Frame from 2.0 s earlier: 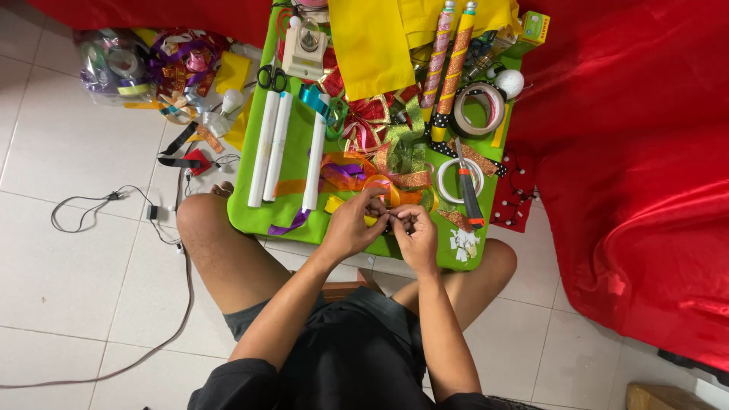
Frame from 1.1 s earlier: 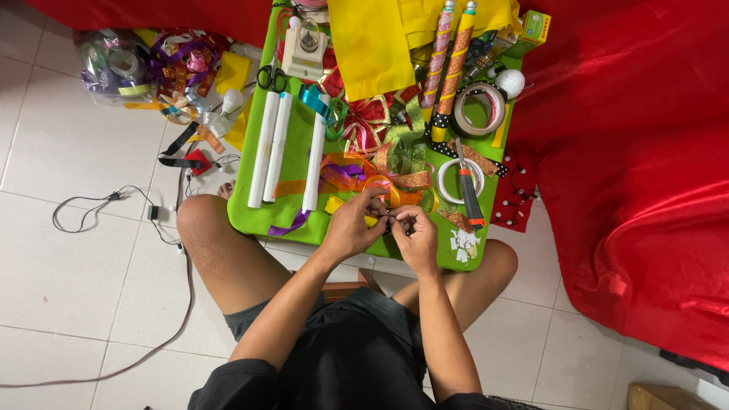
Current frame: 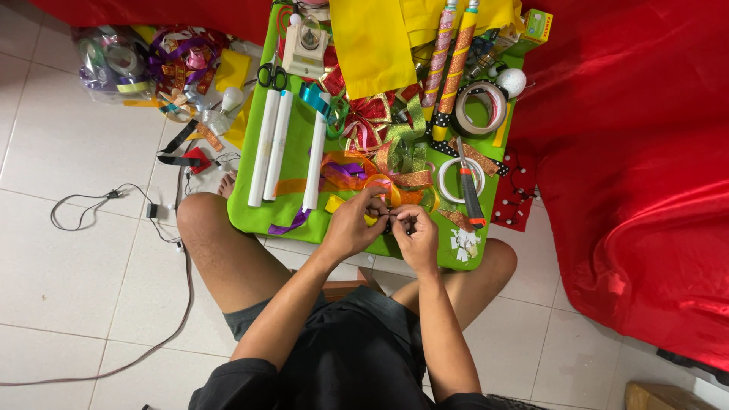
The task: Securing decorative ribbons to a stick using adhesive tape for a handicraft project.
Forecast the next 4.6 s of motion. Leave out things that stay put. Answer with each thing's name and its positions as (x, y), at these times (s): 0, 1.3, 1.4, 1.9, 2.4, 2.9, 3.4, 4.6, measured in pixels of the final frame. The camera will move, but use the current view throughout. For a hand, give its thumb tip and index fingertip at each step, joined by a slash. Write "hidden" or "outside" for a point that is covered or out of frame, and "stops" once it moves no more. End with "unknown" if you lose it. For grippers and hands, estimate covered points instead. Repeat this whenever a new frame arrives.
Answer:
right hand: (393, 219)/(398, 221) (394, 218)/(400, 220) (394, 218)/(399, 220) (393, 217)/(400, 218) (398, 214)/(403, 214) (396, 213)/(396, 210) (390, 213)/(392, 205) (392, 211)/(390, 207)

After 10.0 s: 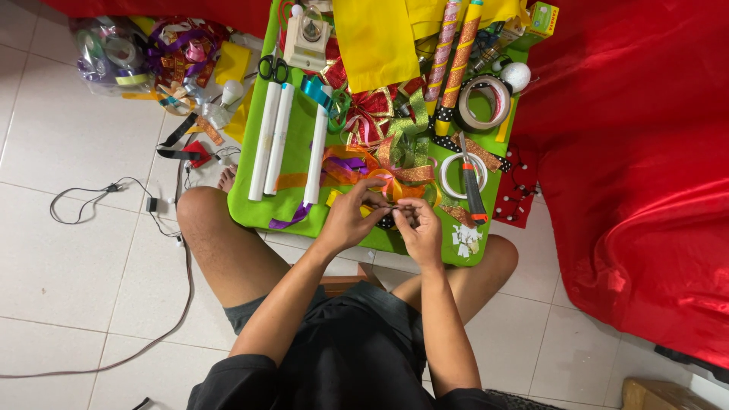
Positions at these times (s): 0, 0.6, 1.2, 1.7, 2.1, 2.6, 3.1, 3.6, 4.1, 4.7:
left hand: (385, 213)/(386, 185) (386, 209)/(385, 186) (388, 208)/(393, 200) (387, 208)/(390, 202) stops

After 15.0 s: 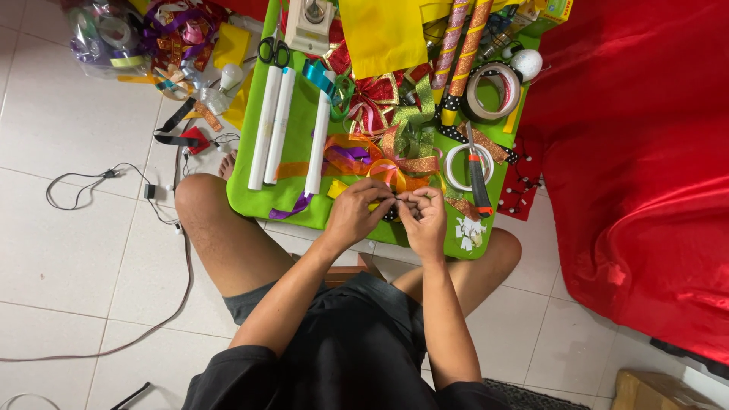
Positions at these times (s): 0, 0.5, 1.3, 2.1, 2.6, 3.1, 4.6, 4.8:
left hand: (392, 200)/(392, 198) (393, 200)/(392, 199) (386, 194)/(386, 194) (384, 194)/(385, 191) (395, 203)/(398, 200) (421, 255)/(424, 253) (371, 214)/(377, 206) (367, 214)/(376, 204)
right hand: (400, 204)/(415, 194) (400, 204)/(415, 194) (404, 202)/(420, 191) (419, 194)/(430, 179) (427, 235)/(429, 227) (419, 256)/(416, 247) (413, 232)/(414, 224) (398, 214)/(400, 206)

